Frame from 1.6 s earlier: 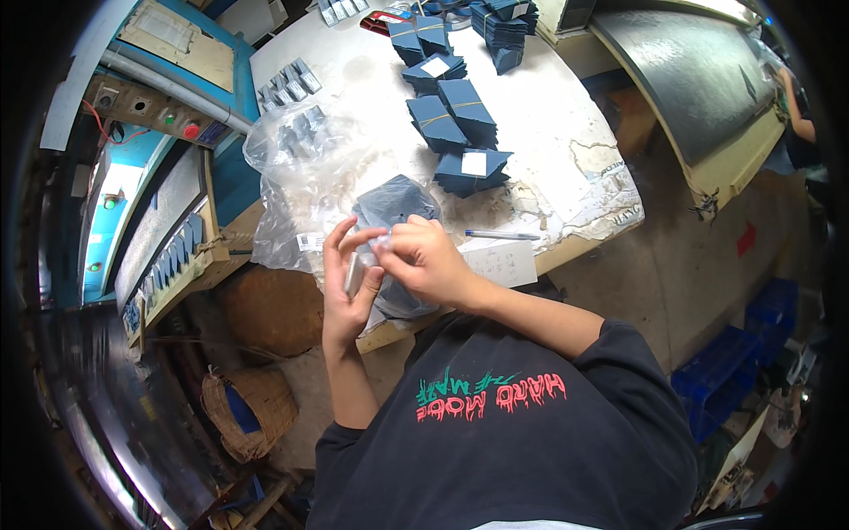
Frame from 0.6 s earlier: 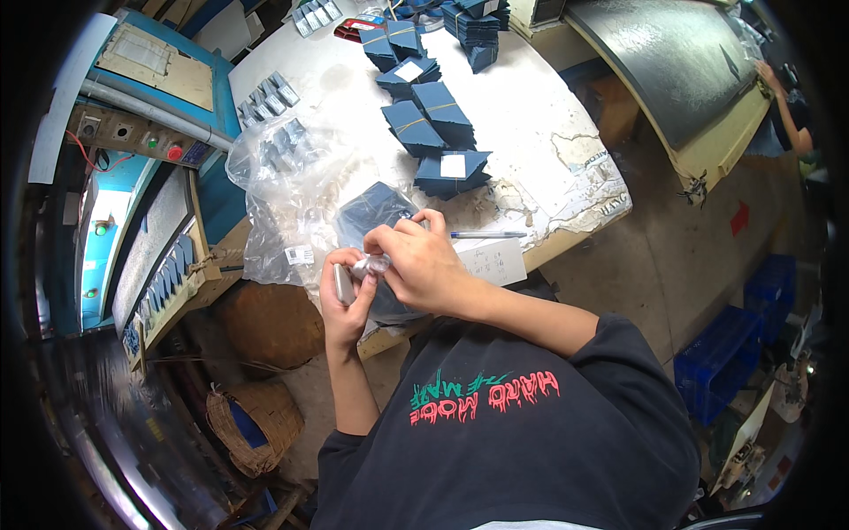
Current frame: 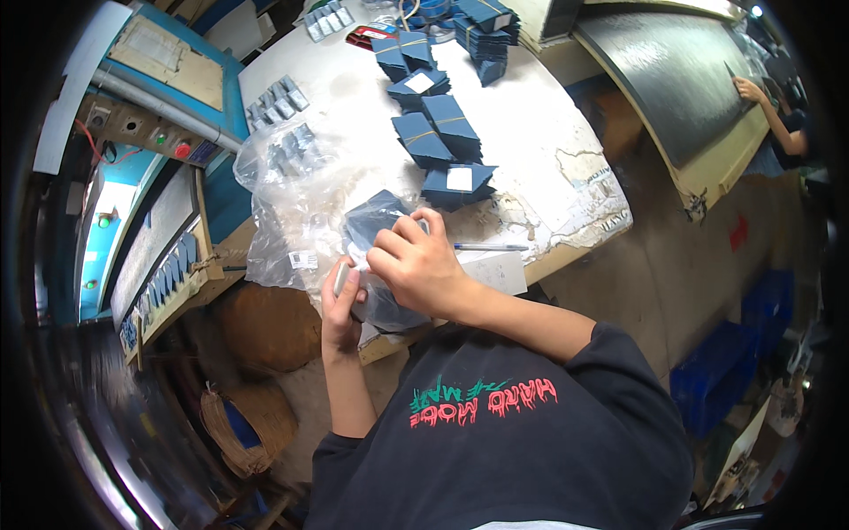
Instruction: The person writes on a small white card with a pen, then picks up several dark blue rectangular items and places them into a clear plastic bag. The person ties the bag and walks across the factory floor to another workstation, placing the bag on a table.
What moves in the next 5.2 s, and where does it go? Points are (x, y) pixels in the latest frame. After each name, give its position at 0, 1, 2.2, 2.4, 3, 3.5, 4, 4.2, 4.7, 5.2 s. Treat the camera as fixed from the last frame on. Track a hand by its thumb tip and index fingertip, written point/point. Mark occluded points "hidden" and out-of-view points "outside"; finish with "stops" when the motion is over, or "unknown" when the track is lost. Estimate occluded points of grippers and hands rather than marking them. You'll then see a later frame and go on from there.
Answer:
large clear plastic bag: (295, 205) (295, 205) (302, 194) (292, 183) (270, 219) (197, 151) (235, 154) (253, 148) (270, 149) (271, 155)
banded bundle of dark blue pieces: (486, 25) (486, 25) outside (387, 16) (301, 159) (320, 106) (313, 142) (310, 157) (305, 194) (305, 194)
banded bundle of dark blue pieces: (490, 65) (490, 65) (490, 65) (490, 65) (490, 65) (490, 65) (490, 65) (490, 65) (488, 60) (426, 3)
stack of white cards: (342, 278) (278, 216) (246, 185) (230, 166) (232, 187) (209, 106) (169, 251) (182, 274) (212, 302) (223, 292)
left hand: (357, 268)/(361, 266) (287, 207)/(281, 200) (256, 178)/(246, 184) (247, 170)/(243, 163) (248, 191)/(223, 143) (233, 126)/(204, 43) (171, 251)/(138, 172) (188, 275)/(154, 195) (229, 299)/(187, 215) (243, 291)/(198, 208)
right hand: (383, 268)/(382, 265) (472, 51)/outside outside (388, 17)/outside (296, 142)/(304, 135) (291, 128)/(312, 92) (333, 117)/(316, 75) outside (475, 66)/(489, 31) outside

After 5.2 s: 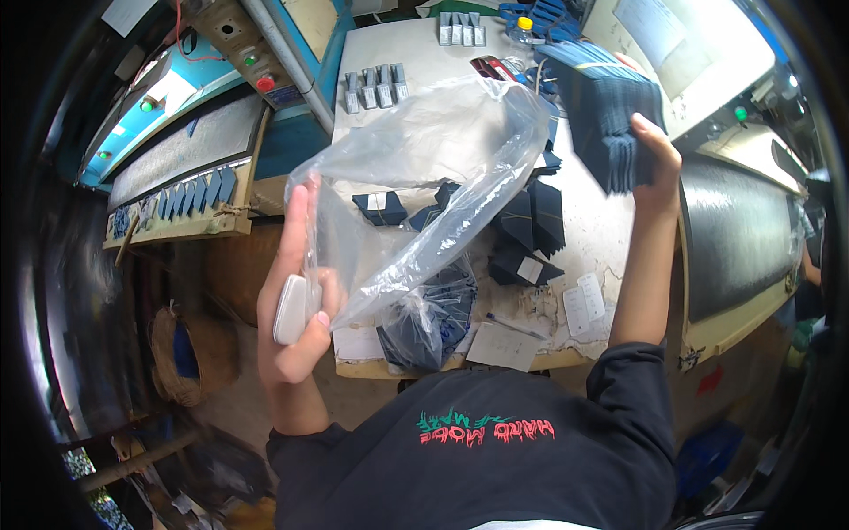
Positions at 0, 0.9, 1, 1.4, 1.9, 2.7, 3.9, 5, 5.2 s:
small clear bag of dark blue pieces: (427, 318) (426, 325) (428, 323) (397, 381) (385, 232) (399, 280) stops
large clear plastic bag: (418, 199) (414, 216) (413, 216) (390, 186) (380, 183) (383, 232) (382, 266) (392, 218) (400, 225)
banded bundle of dark blue pieces: (606, 117) (418, 207) (418, 207) (418, 207) hidden hidden hidden hidden hidden
stack of white cards: (296, 309) (297, 299) (296, 297) (278, 250) (310, 285) (265, 286) (303, 340) (337, 275) (366, 299)
white written tag: (590, 294) (590, 294) (590, 294) (590, 294) (590, 294) (590, 294) (373, 315) hidden hidden
left hand: (329, 326)/(288, 189) (317, 320)/(293, 202) (315, 318)/(292, 202) (289, 260)/(280, 175) (324, 301)/(305, 222) (282, 297)/(252, 205) (329, 359)/(296, 251) (344, 269)/(329, 206) (328, 282)/(340, 223)
right hand: (627, 122)/(607, 77) (412, 332)/(409, 311) (410, 331)/(411, 314) (474, 309)/(476, 301) (476, 158)/(470, 139) (595, 254)/(585, 242) (439, 318)/(412, 320) (380, 325)/(376, 299) (421, 324)/(423, 319)

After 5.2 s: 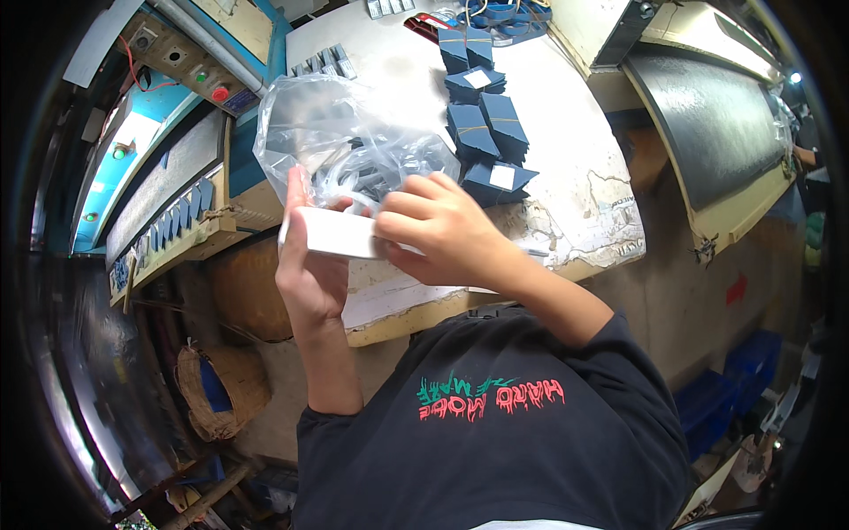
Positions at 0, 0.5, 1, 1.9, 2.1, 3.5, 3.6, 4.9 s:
large clear plastic bag: (352, 152) (362, 175) (356, 173) (332, 241) (337, 244) (369, 254) (369, 254) (374, 272)
stack of white cards: (338, 235) (491, 279) stops
left hand: (290, 214)/(301, 172) (308, 234)/(286, 181) (280, 218)/(262, 198) (212, 252)/(190, 238) (218, 262)/(195, 240) (317, 243)/(341, 214) (313, 245)/(340, 217) (375, 248)/(348, 215)
right hand: (398, 246)/(396, 235) (515, 287)/(525, 289) (456, 185)/(434, 156) (390, 202)/(369, 167) (422, 202)/(414, 172) (412, 193)/(389, 197) (413, 192)/(392, 196) (382, 236)/(374, 229)

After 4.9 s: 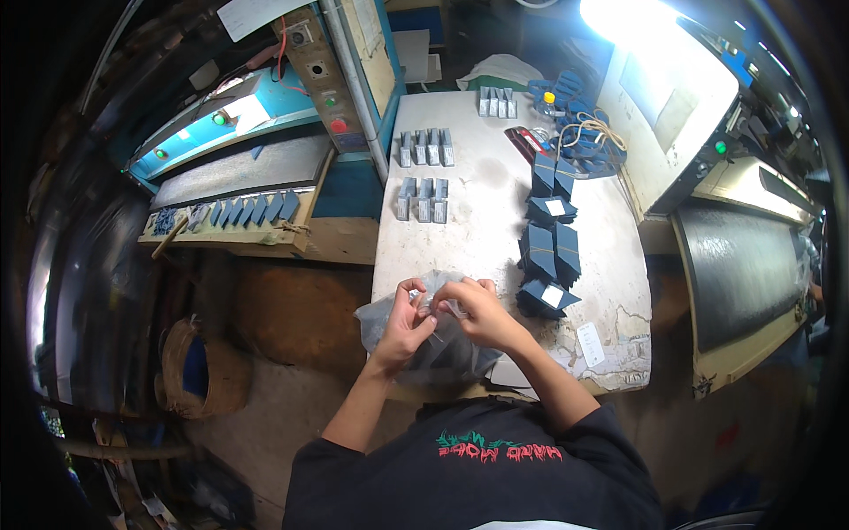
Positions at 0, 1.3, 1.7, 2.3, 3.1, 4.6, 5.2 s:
white written tag: (590, 344) (590, 344) (590, 344) hidden hidden (589, 344) (604, 330)
left hand: (436, 319)/(424, 285) (394, 238)/(401, 259) (428, 280)/(432, 298) (438, 268)/(449, 252) (429, 298)/(439, 289) (491, 262)/(493, 252) (534, 261)/(531, 257)
right hand: (444, 312)/(439, 304) (444, 345)/(456, 348) (436, 265)/(436, 260) (426, 298)/(428, 295) (444, 301)/(444, 293) (589, 356)/(613, 341) (600, 354)/(616, 341)

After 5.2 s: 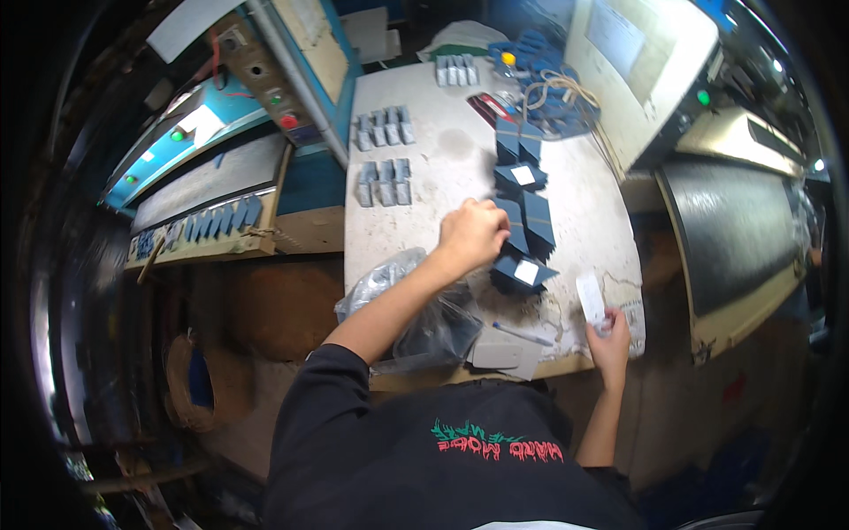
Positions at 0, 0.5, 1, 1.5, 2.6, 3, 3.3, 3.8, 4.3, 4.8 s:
large clear plastic bag: (409, 318) (409, 318) (409, 318) (409, 318) (415, 319) (489, 390) (641, 426) (689, 415) (696, 375) (713, 384)
stack of white cards: (496, 355) (496, 355) (496, 355) (496, 355) (501, 356) (594, 405) (641, 476) (647, 482) (707, 471) (741, 460)
white written tag: hidden hidden hidden hidden hidden hidden (633, 477) (702, 443) (702, 400) hidden
white written tag: (592, 299) (533, 261) (525, 248) (523, 243) (523, 243) (523, 243) (523, 243) hidden hidden hidden
blue-capped ballpoint pen: (521, 334) (521, 334) (521, 334) (521, 334) (509, 344) (608, 394) (647, 464) (645, 483) hidden hidden
small paper notepad: (515, 355) (515, 355) (515, 355) (515, 355) (497, 361) (589, 412) (630, 476) (639, 481) (612, 511) (736, 462)
left hand: (505, 236)/(502, 232) (503, 225)/(498, 222) (503, 222)/(500, 221) (441, 248)/(438, 230) (425, 310)/(397, 308) (497, 391)/(478, 407) (663, 407)/(669, 388) (736, 387)/(726, 390) (717, 379)/(707, 370) (732, 386)/(725, 381)
right hand: (589, 325)/(605, 311) (547, 296)/(560, 268) (534, 279)/(549, 251) (538, 317)/(541, 306) (509, 363)/(523, 350) (592, 403)/(596, 397) (640, 472)/(637, 462) (643, 483)/(638, 483) (619, 505)/(614, 508) (740, 459)/(735, 466)

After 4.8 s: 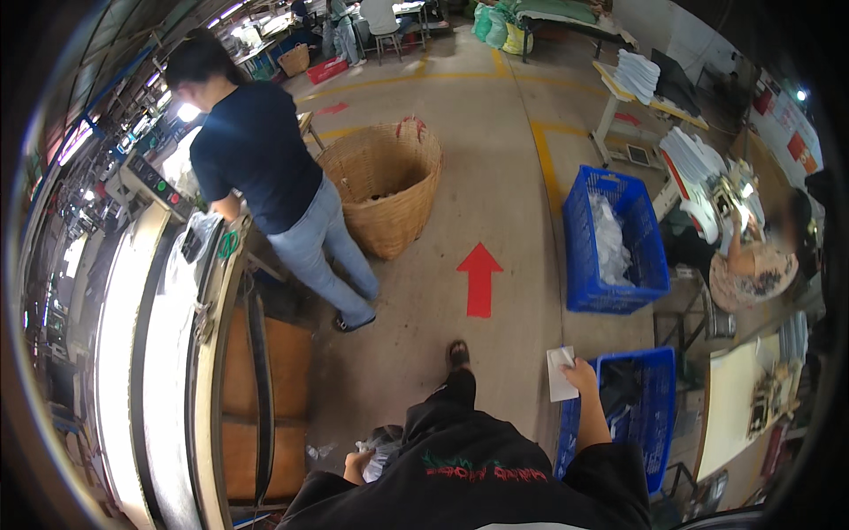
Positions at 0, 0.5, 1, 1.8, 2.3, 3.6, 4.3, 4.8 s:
large clear plastic bag: (381, 450) (422, 287) (454, 181) (461, 110) (481, 71) (568, 49) (608, 54) (633, 60)
stack of white cards: (561, 368) (567, 232) (559, 150) (542, 71) (533, 44) (616, 62) (649, 78) (670, 77)
blue-capped ballpoint pen: hidden hidden hidden hidden (536, 42) (619, 64) (653, 81) (672, 80)
small paper notepad: (561, 375) (569, 311) (563, 164) (545, 81) (536, 52) (615, 70) (648, 84) (668, 83)
left hand: (376, 449)/(365, 458) (423, 288)/(409, 300) (456, 183)/(444, 201) (468, 108)/(461, 118) (480, 71)/(476, 79) (566, 47)/(559, 49) (609, 53)/(604, 55) (633, 59)/(628, 60)
right hand: (559, 370)/(571, 369) (567, 308)/(566, 317) (562, 155)/(568, 159) (542, 105)/(546, 110) (537, 49)/(540, 52) (614, 67)/(617, 72) (649, 82)/(650, 87) (670, 81)/(671, 85)

